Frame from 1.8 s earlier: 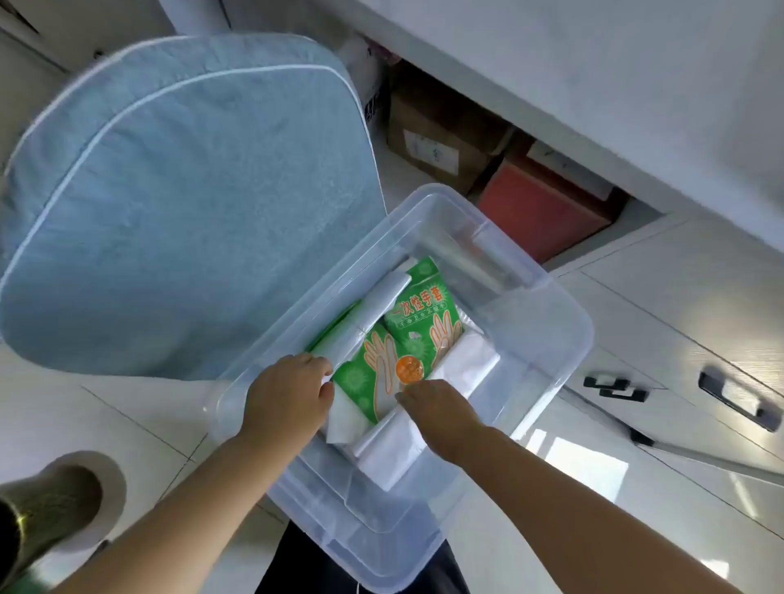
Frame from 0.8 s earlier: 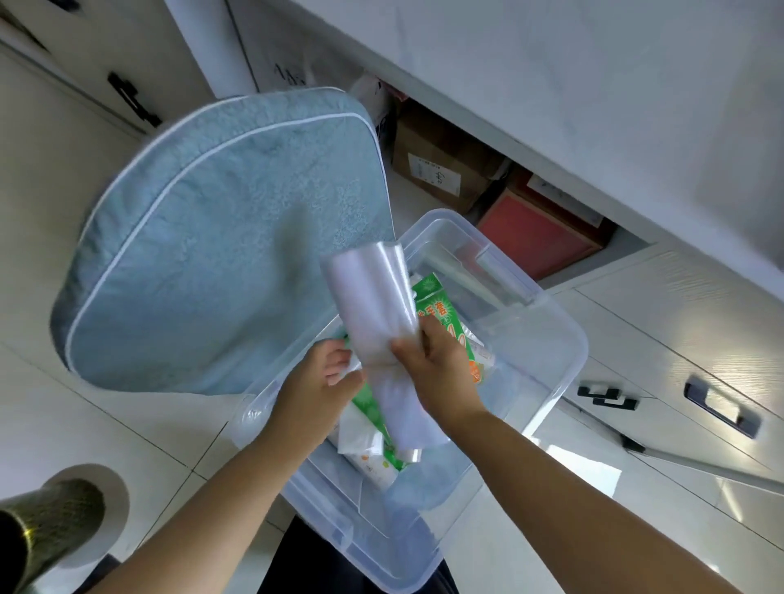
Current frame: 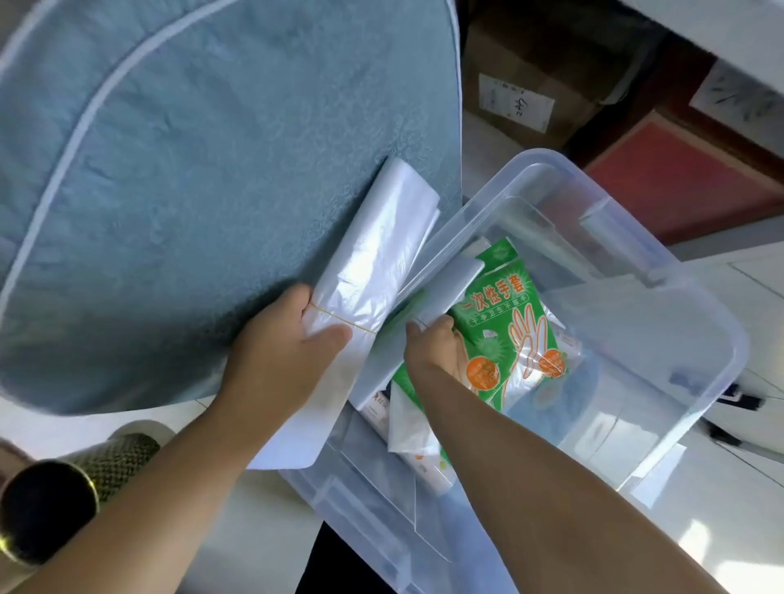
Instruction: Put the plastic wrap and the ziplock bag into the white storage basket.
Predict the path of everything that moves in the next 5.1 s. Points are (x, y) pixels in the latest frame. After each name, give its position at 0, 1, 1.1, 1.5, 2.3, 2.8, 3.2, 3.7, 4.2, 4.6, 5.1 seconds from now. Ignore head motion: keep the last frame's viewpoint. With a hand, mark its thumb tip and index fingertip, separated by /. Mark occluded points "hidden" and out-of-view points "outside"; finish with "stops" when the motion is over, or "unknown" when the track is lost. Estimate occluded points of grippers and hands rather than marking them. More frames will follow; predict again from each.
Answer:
glossy rubber-banded bundle of plastic bags: (345, 318) outside outside hidden outside outside outside outside outside stops
flat white rubber-banded bundle of plastic bags: (414, 328) hidden hidden hidden hidden hidden hidden hidden hidden outside outside
left hand: (341, 324)/(313, 328) outside unknown
right hand: (420, 322)/(433, 327) outside unknown

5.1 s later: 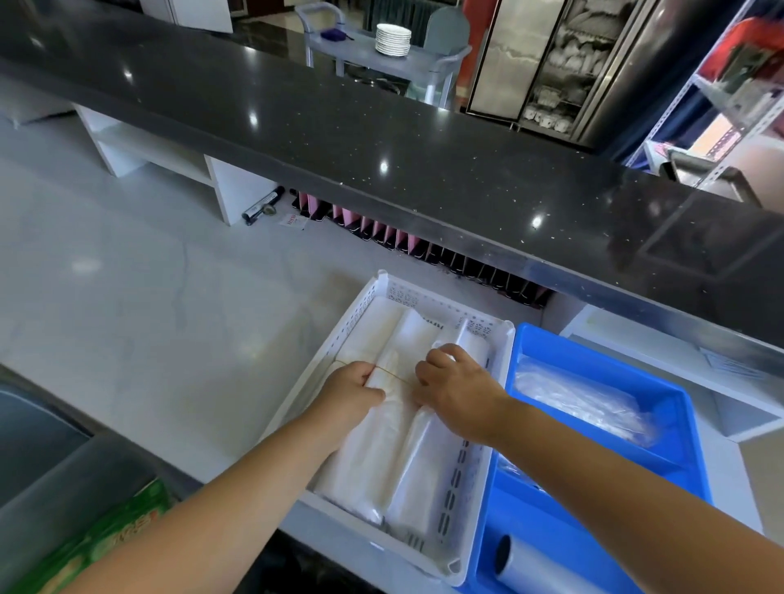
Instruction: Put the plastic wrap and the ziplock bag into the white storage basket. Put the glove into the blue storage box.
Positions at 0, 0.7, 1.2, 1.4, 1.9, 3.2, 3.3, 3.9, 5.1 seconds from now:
flat white rubber-banded bundle of plastic bags: (382, 404) (393, 405) (393, 385) stops
green pack of disposable gloves: outside outside outside outside outside (64, 581) (58, 579) (7, 573) outside
left hand: (380, 398)/(388, 382) (379, 419)/(392, 376) (322, 406)/(334, 384) (224, 457)/(229, 442) outside outside outside outside (382, 502)/(395, 487)
right hand: (454, 404)/(435, 407) (446, 416)/(419, 385) (431, 435)/(408, 419) (376, 481)/(357, 489) outside (122, 571)/(146, 549) (119, 568)/(138, 546) (94, 554)/(88, 550) (448, 567)/(455, 533)

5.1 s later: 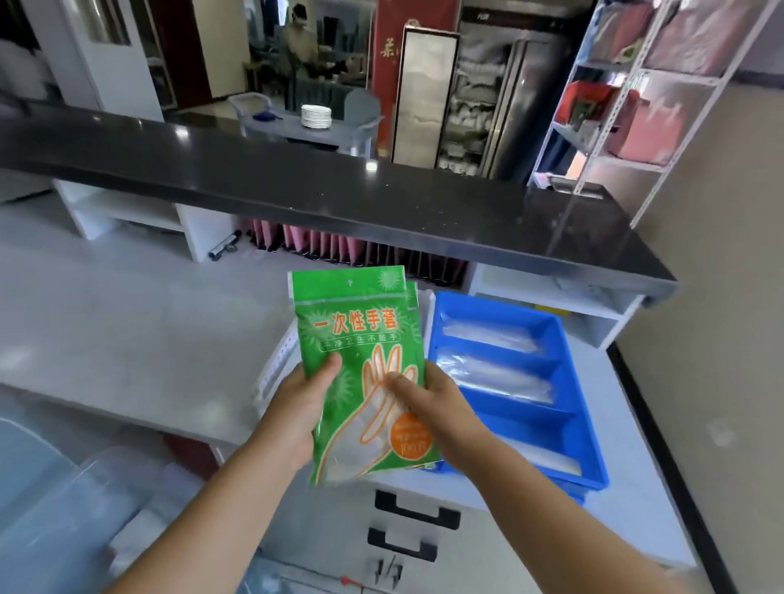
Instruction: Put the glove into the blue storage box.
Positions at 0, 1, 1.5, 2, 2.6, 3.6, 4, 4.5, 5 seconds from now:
green pack of disposable gloves: (361, 374) (565, 283) (563, 297) (532, 255) (497, 306) (507, 293) (526, 285) (526, 285) (520, 293)
green pack of disposable gloves: (415, 331) (599, 251) (590, 264) (538, 226) hidden hidden (519, 287) stops
loose clear plastic gloves: hidden (504, 327) (504, 335) (508, 336) (507, 349) (511, 343) (509, 310) (500, 305) (500, 270)
left hand: (341, 355)/(350, 355) (476, 317)/(479, 310) (478, 341)/(475, 336) (453, 370)/(475, 349) (460, 388)/(481, 368) (463, 373)/(480, 354) (483, 310)/(486, 305) (462, 316)/(470, 273) (506, 301)/(507, 295)
right hand: (384, 378)/(389, 372) (591, 306)/(617, 302) (592, 323)/(613, 310) (565, 284)/(579, 268) (504, 316)/(496, 292) (510, 297)/(503, 289) (545, 330)/(537, 321) (547, 319)/(544, 318) (562, 298)/(560, 296)

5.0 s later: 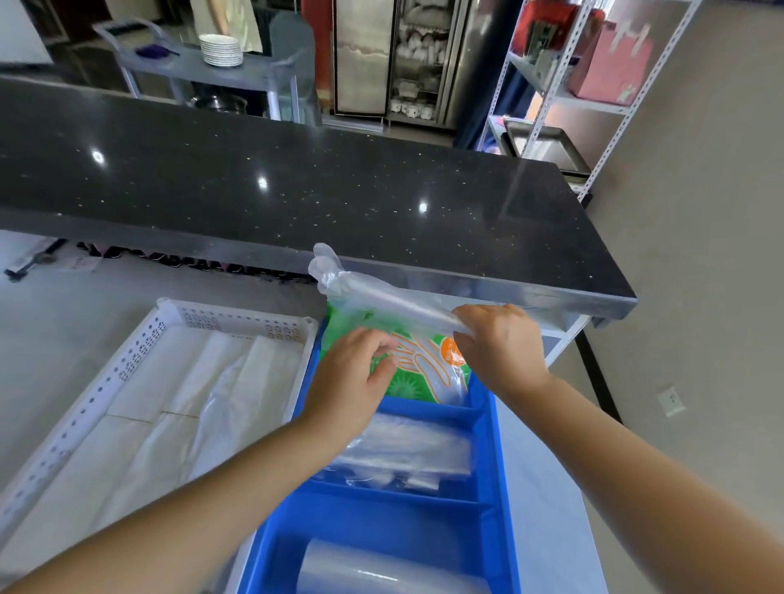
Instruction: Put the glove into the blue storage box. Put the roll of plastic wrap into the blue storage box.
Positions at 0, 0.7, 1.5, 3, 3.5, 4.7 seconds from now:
green pack of disposable gloves: (402, 359) (404, 350) (403, 344) (400, 343) (403, 346) hidden
green pack of disposable gloves: (422, 319) (421, 319) (421, 319) (441, 321) (436, 324) hidden
loose clear plastic gloves: (390, 300) (397, 380) (393, 382) (404, 386) stops
left hand: (392, 357)/(395, 346) (364, 370)/(355, 322) (353, 367)/(365, 350) (407, 336)/(418, 297) (382, 337)/(415, 313) outside
right hand: (479, 339)/(475, 339) (460, 403)/(455, 400) (436, 376)/(429, 369) (463, 351)/(474, 324) (467, 357)/(466, 327) outside

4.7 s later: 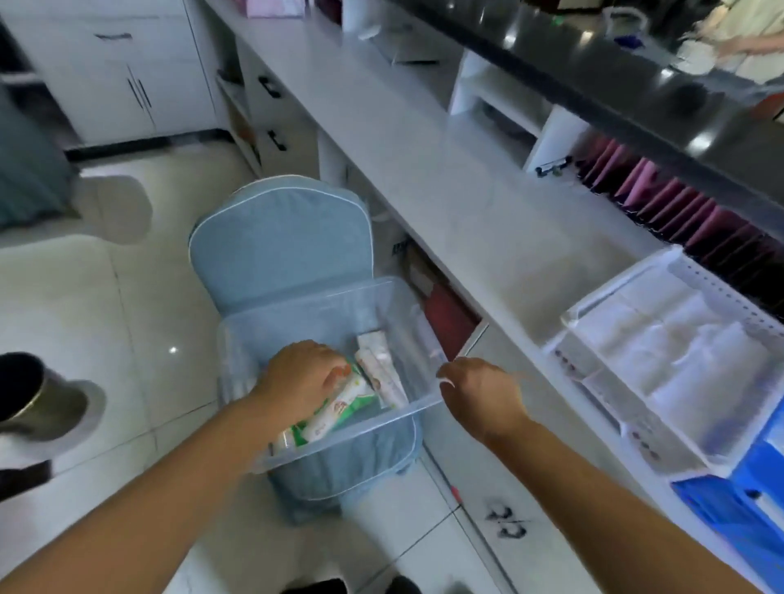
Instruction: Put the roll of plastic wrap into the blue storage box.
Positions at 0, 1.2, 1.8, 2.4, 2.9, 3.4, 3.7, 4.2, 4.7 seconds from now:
labeled roll of plastic bags: (381, 377) (367, 356) (331, 338) (278, 368) (274, 362) (331, 368) (493, 392) outside outside
labeled roll of plastic bags: (334, 408) (334, 408) (334, 408) (327, 408) (341, 372) (424, 383) (590, 441) outside outside
left hand: (335, 372)/(346, 364) (305, 378)/(307, 378) (332, 356)/(330, 355) (283, 362)/(274, 363) (282, 353)/(276, 354) (351, 350)/(342, 346) (508, 370)/(493, 360) (781, 460)/(750, 417) outside
right hand: (446, 376)/(435, 371) (374, 370)/(382, 363) (335, 362)/(344, 355) (349, 395)/(334, 381) (358, 382)/(367, 373) (439, 413)/(460, 397) (599, 484)/(624, 460) outside outside

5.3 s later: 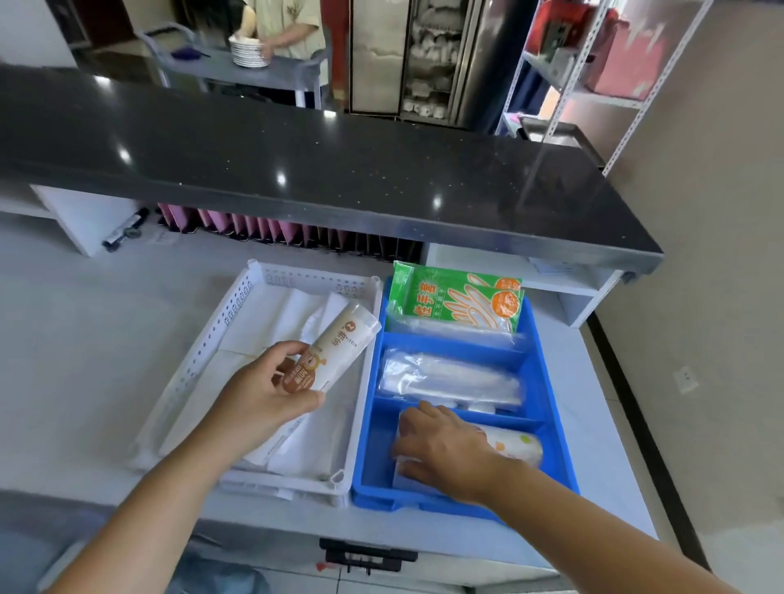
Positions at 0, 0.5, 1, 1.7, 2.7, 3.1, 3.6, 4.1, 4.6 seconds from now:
labeled roll of plastic bags: (312, 374) (352, 353) (448, 378) (453, 429) (455, 484) stops
clear roll of plastic wrap: (441, 478) (448, 436) (574, 396) (570, 404) (555, 416) (475, 455) (464, 453) (489, 457) (477, 462)
left hand: (324, 398)/(319, 352) (367, 361)/(360, 340) (463, 384)/(444, 361) (459, 417)/(463, 406) (449, 418)/(460, 374) (365, 395)/(392, 381) (414, 465)/(427, 415) (430, 465)/(411, 422) (415, 461)/(403, 405)
right hand: (399, 462)/(395, 449) (436, 456)/(427, 407) (560, 368)/(603, 319) (545, 385)/(580, 325) (518, 395)/(536, 349) (413, 461)/(403, 401) (500, 481)/(487, 430) (517, 482)/(513, 420) (490, 479)/(478, 429)

